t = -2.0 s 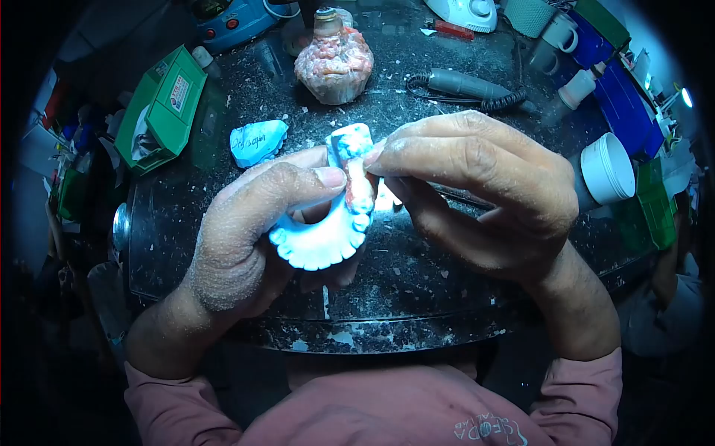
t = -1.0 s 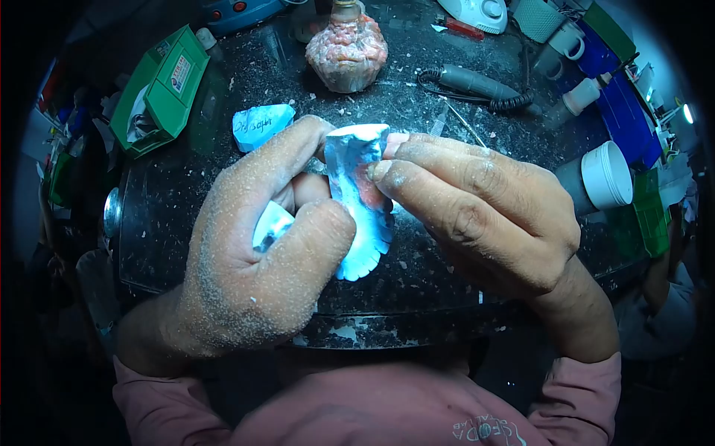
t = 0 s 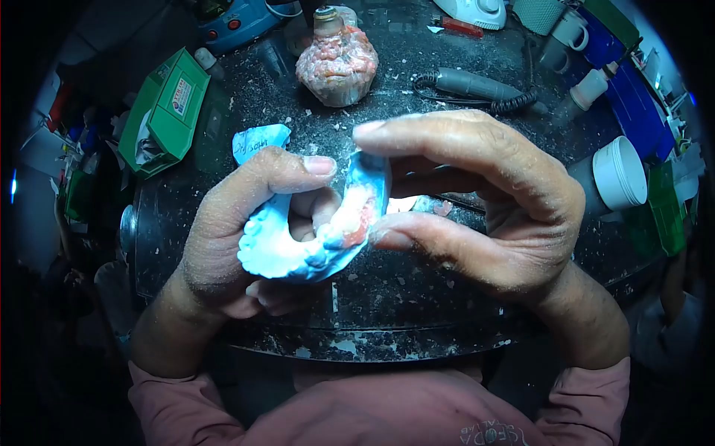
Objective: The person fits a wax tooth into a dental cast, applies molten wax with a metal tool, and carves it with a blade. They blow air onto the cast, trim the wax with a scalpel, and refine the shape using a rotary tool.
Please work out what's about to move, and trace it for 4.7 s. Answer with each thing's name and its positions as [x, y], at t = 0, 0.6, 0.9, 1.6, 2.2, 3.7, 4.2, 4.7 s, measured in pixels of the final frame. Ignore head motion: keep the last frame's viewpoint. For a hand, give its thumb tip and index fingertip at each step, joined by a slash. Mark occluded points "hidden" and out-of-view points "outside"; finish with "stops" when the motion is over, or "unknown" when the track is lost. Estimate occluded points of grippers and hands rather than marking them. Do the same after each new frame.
blue dental arch cast with wax teeth: [324, 240] [322, 246] [320, 246] [316, 265] [311, 266] [324, 226] [339, 220] [338, 208]
left hand: [295, 164]/[328, 238] [298, 160]/[349, 223] [300, 197]/[358, 242] [307, 237]/[368, 208] [318, 247]/[369, 206] [275, 176]/[360, 160] [267, 196]/[353, 142] [269, 184]/[358, 131]
right hand: [402, 238]/[386, 140] [396, 236]/[389, 135] [396, 241]/[383, 138] [378, 277]/[372, 177] [373, 271]/[360, 190] [395, 214]/[372, 142] [400, 199]/[378, 129] [403, 179]/[380, 123]

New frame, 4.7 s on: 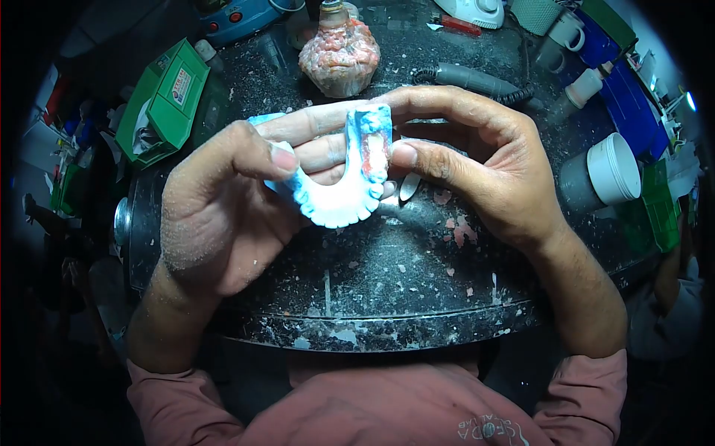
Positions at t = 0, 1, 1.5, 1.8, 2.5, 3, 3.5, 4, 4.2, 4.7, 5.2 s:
blue dental arch cast with wax teeth: [344, 190] [389, 196] [384, 201] [340, 140] [263, 95] [202, 113] [152, 148] [174, 150] [175, 149] [178, 146] [179, 144]
wax-covered glass spirit lamp: [340, 58] [340, 58] [340, 58] [340, 58] [340, 58] [336, 48] [318, 144] [316, 170] [316, 168] [319, 162] [324, 166]
left hand: [279, 159]/[363, 116] [440, 273]/[358, 97] [423, 286]/[359, 95] [268, 103]/[343, 94] [180, 56]/[298, 55] [154, 64]/[237, 37] [56, 139]/[159, 42] [69, 138]/[184, 43] [80, 130]/[183, 36] [95, 121]/[184, 33] [102, 118]/[185, 35]
right hand: [408, 162]/[385, 109] [428, 150]/[404, 123] [423, 156]/[402, 127] [487, 65]/[447, 54] [465, 106]/[478, 113] [314, 92]/[358, 31] [329, 207]/[334, 78] [332, 223]/[327, 109] [334, 219]/[325, 109] [332, 211]/[330, 102] [327, 219]/[334, 104]

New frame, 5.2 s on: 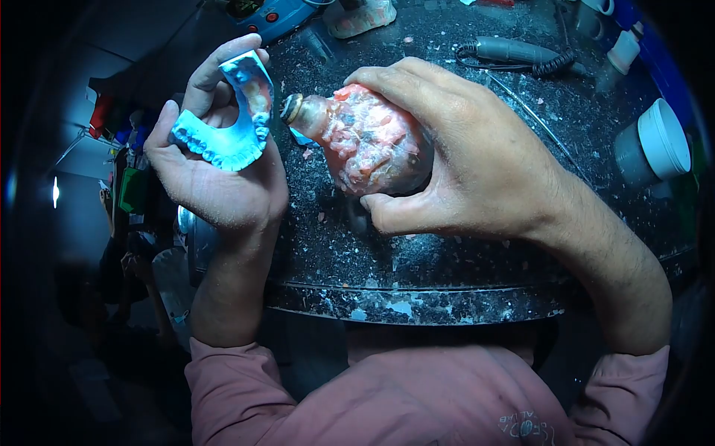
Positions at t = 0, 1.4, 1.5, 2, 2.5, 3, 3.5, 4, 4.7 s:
blue dental arch cast with wax teeth: [235, 132] [240, 129] [243, 118] [281, 51] [283, 48] [282, 50] [280, 51] [272, 51] [254, 74]
wax-covered glass spirit lamp: [372, 139] [367, 114] [364, 98] [381, 73] [387, 85] [388, 86] [386, 84] [387, 83] [385, 49]
left hand: [157, 118]/[223, 40] [165, 110]/[233, 48] [186, 97]/[250, 42] [215, 54]/[265, 28] [334, 130]/[242, 2] [340, 133]/[244, 1] [340, 140]/[241, 4] [325, 136]/[211, 4] [178, 68]/[285, 40]
right hand: [379, 189]/[375, 83] [388, 167]/[371, 55] [385, 164]/[369, 44] [385, 138]/[395, 33] [389, 146]/[397, 40] [389, 147]/[397, 39] [396, 142]/[390, 31] [396, 144]/[397, 34] [378, 82]/[395, 18]

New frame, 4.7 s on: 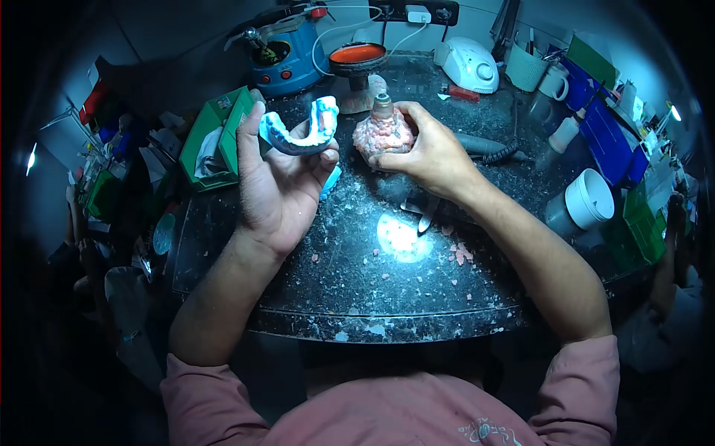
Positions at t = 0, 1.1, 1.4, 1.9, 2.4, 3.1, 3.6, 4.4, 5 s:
blue dental arch cast with wax teeth: [299, 136] [291, 151] [290, 148] [304, 148] [310, 151] [329, 154] [319, 154] stops
thin metal wax spatula: hidden [480, 201] [477, 196] [459, 14] [429, 27] [439, 50] [445, 54] stops
left hand: [246, 106]/[323, 115] [261, 112]/[322, 121] [263, 119]/[316, 121] [306, 118]/[323, 114] [290, 119]/[332, 122] [315, 120]/[341, 121] [325, 127]/[325, 115] [307, 117]/[335, 124] [301, 117]/[328, 125]
right hand: [375, 162]/[393, 112] [483, 185]/[499, 189] [479, 203]/[493, 200] [456, 11]/[442, 12] [425, 24]/[416, 27] [433, 53]/[424, 47] [439, 57]/[432, 53] [447, 52]/[435, 51] [447, 52]/[435, 51]

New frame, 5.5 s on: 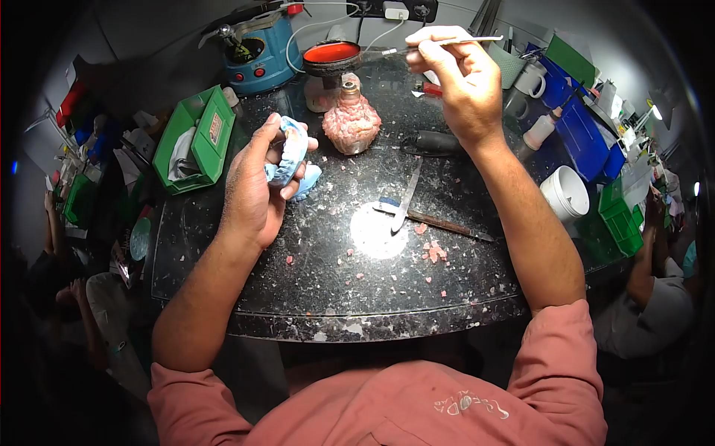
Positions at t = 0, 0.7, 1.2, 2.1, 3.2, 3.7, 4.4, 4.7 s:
blue dental arch cast with wax teeth: [288, 156] [293, 157] hidden hidden [320, 164] [362, 211] [363, 220] [359, 221]
thin metal wax spatula: [441, 45] [381, 79] [377, 84] [377, 85] [457, 188] [441, 173] stops
right hand: [421, 50]/[410, 44] [388, 73]/[372, 71] [383, 79]/[369, 76] [384, 83]/[366, 77] [437, 175]/[461, 181] [390, 226]/[387, 207] [392, 235]/[384, 211] [390, 234]/[381, 212]

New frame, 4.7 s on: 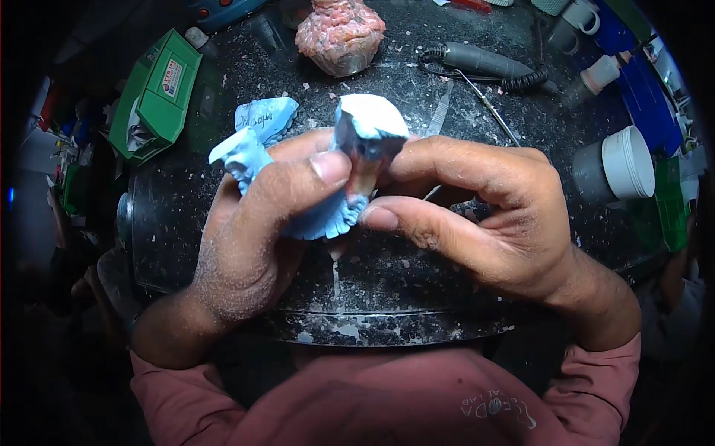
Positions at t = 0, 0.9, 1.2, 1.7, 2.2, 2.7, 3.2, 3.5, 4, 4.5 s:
left hand: [322, 151]/[370, 147] [333, 125]/[388, 167] [333, 129]/[387, 170] [335, 130]/[389, 162] [321, 129]/[383, 160] [335, 175]/[392, 157] [338, 161]/[392, 159] [336, 164]/[389, 158] [338, 164]/[393, 156] [286, 122]/[407, 143]
right hand: [394, 217]/[378, 176] [410, 158]/[397, 123] unknown

